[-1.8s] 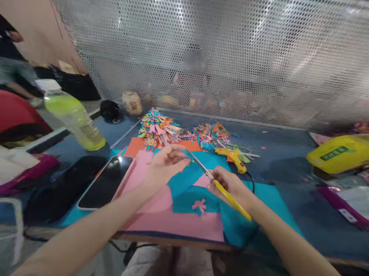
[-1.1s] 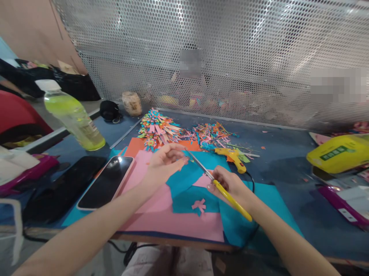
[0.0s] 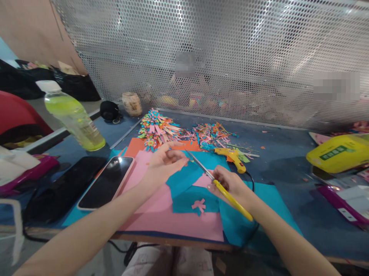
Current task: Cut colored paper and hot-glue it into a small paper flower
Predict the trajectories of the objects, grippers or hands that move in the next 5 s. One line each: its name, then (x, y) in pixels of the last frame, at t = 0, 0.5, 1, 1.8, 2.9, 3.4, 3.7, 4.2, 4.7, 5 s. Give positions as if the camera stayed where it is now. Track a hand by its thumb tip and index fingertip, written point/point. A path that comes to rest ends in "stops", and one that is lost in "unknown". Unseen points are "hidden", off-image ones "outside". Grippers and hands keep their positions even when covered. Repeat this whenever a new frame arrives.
yellow-handled scissors: (216, 182) (217, 183) (216, 183) (217, 182) (217, 171) (216, 171) (219, 169) (238, 154) (229, 161) (226, 162)
left hand: (189, 160)/(184, 147) (189, 159)/(185, 147) (190, 159)/(185, 147) (190, 160)/(184, 148) (175, 163)/(183, 158) (174, 169)/(179, 157) (171, 168)/(179, 156) (207, 141)/(210, 140) (197, 169)/(203, 163) (188, 181)/(198, 166)
right hand: (207, 187)/(218, 184) (207, 188)/(218, 184) (208, 187)/(219, 185) (207, 185)/(218, 183) (212, 173)/(222, 172) (213, 172)/(222, 172) (215, 169)/(224, 169) (235, 153)/(241, 155) (226, 157)/(233, 158) (222, 160)/(230, 159)

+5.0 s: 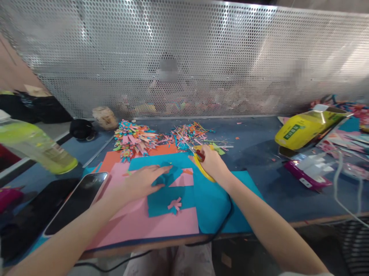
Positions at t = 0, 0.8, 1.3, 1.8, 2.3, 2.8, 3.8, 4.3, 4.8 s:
yellow-handled scissors: (197, 158) (193, 163) (187, 166) (183, 174) stops
left hand: (162, 183)/(171, 167) (159, 173)/(164, 160) (166, 173)/(165, 163) (174, 186)/(175, 173) (172, 183)/(171, 170) (169, 177)/(169, 167) (166, 175)/(167, 167) (167, 181)/(167, 166) (167, 183)/(168, 167)
right hand: (192, 156)/(200, 155) (189, 160)/(198, 159) (179, 174)/(190, 166) (176, 184)/(182, 173) (176, 186)/(180, 174) (176, 183)/(182, 172) (176, 181)/(182, 171) (173, 183)/(183, 171) (175, 184)/(181, 173)

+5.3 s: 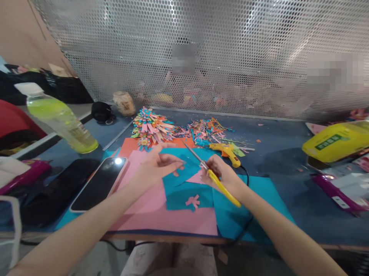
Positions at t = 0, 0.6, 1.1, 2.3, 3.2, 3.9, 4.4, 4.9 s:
yellow-handled scissors: (210, 173) (211, 177) (210, 178) (210, 179) (210, 179) (211, 179) (214, 167) (213, 164)
tiny teal paper piece: (183, 163) (176, 159) (176, 159) (176, 159) (176, 159) (176, 159) hidden hidden
left hand: (183, 162)/(177, 147) (175, 160)/(168, 142) (175, 160)/(167, 141) (176, 161)/(170, 143) (176, 161)/(171, 144) (176, 161)/(171, 144) (173, 168)/(175, 161) (182, 175)/(187, 159)
right hand: (200, 179)/(208, 171) (203, 183)/(208, 176) (202, 187)/(212, 178) (202, 186)/(213, 178) (202, 186)/(212, 179) (201, 185)/(213, 179) (206, 170)/(219, 167) (207, 167)/(220, 165)

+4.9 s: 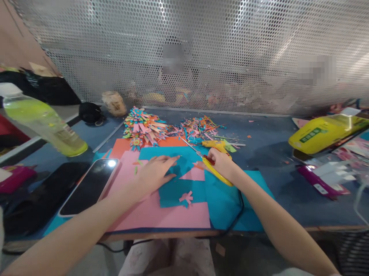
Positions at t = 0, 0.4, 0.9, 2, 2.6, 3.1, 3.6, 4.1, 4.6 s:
yellow-handled scissors: (205, 161) (204, 162) (201, 165) (204, 164) (203, 168) (200, 173) stops
tiny teal paper piece: hidden hidden (189, 174) (185, 171) (170, 155) (166, 153) stops
left hand: (175, 173)/(180, 157) (178, 173)/(184, 163) (188, 175)/(189, 170) (186, 169)/(184, 169) (168, 155)/(167, 159) (164, 156)/(165, 158) stops
right hand: (200, 164)/(211, 161) (200, 164)/(210, 161) (192, 175)/(200, 164) (193, 174)/(201, 163) (193, 174)/(200, 167) (191, 179)/(197, 173) (191, 180)/(197, 173) unknown

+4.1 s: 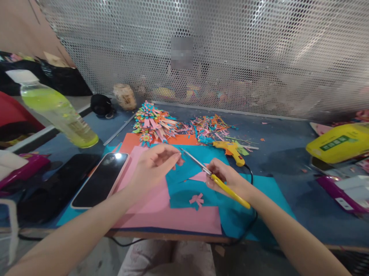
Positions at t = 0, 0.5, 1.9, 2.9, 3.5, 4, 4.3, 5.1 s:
tiny teal paper piece: (181, 153) (181, 152) (181, 152) (185, 157) (184, 158) (183, 156) (184, 157) (183, 160)
left hand: (178, 157)/(179, 157) (178, 156)/(179, 158) (178, 157)/(179, 158) (185, 159)/(182, 163) (185, 161)/(183, 163) (181, 158)/(180, 160) (183, 159)/(181, 162) (184, 161)/(182, 167)

